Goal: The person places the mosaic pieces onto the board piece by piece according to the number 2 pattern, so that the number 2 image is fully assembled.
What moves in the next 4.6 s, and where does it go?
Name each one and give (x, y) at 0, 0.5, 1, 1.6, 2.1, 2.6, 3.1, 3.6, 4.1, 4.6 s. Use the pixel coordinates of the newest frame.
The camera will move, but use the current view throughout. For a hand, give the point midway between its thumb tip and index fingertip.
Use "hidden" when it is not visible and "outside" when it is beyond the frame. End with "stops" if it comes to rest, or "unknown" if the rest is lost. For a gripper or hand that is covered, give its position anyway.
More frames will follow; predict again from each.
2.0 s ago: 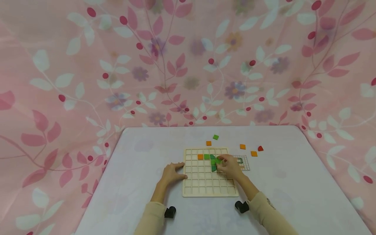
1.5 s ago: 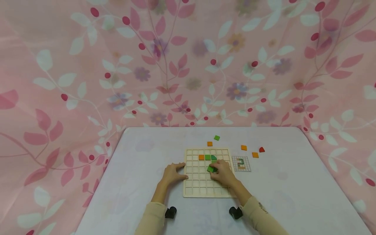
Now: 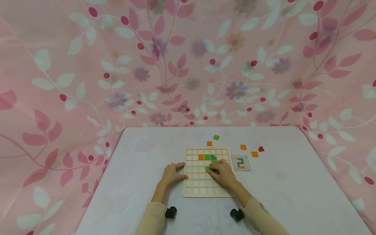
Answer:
red quarter-circle tile: (261, 149) (261, 149) (261, 149) (261, 149) (261, 149) (261, 149) (261, 149) (261, 149) (264, 154) (266, 159)
right hand: (208, 170) (242, 156) (253, 154) (249, 149) (224, 140) (214, 140) (216, 141) (229, 143) (259, 150) (265, 160)

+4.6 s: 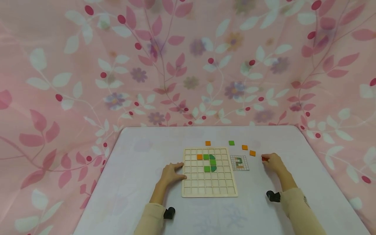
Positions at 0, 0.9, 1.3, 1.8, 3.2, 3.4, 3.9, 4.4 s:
red quarter-circle tile: (264, 159) (261, 159) (260, 160) (259, 159) (258, 160) (256, 157) (234, 157) (208, 165)
right hand: (263, 160) (261, 160) (262, 162) (261, 162) (258, 162) (256, 159) (234, 159) (208, 167)

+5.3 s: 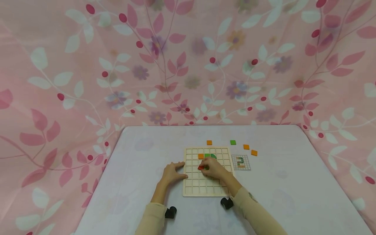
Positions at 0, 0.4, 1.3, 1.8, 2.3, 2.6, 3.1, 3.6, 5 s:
green square tile: (233, 142) (233, 142) (233, 142) (233, 143) (231, 144) (231, 143) (233, 145) (211, 164) (203, 174)
right hand: (199, 170) (199, 170) (210, 160) (234, 144) (232, 144) (231, 144) (232, 148) (210, 165) (200, 177)

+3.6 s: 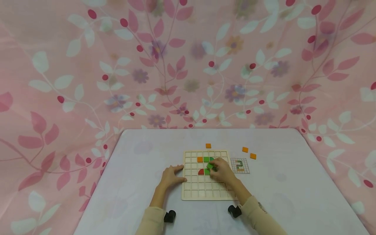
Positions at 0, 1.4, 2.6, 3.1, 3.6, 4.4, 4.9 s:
green square tile: (210, 166) (202, 177) stops
right hand: (209, 168) (199, 180) (197, 180) (198, 181) (200, 181) (201, 179) (198, 178)

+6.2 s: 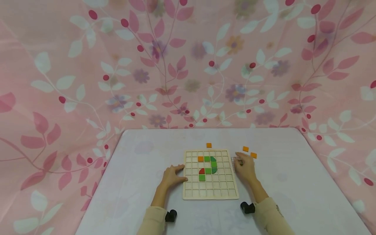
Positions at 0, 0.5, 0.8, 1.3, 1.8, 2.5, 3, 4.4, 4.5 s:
orange square tile: (254, 155) (253, 155) (255, 157) (254, 161) (238, 163) (201, 180) (201, 180) (201, 184) (201, 184)
right hand: (235, 158) (253, 156) (256, 158) (254, 163) (238, 166) (200, 181) (199, 182) (200, 186) (200, 186)

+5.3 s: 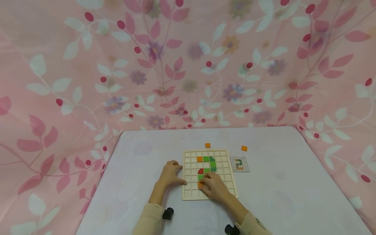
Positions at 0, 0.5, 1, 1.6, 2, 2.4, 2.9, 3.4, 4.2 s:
orange square tile: (244, 148) (244, 148) (244, 148) (244, 148) (244, 148) (245, 149) (247, 151) (237, 157) (219, 171)
right hand: (198, 187) (197, 188) (198, 186) (233, 152) (244, 149) (244, 150) (247, 153) (237, 159) (218, 174)

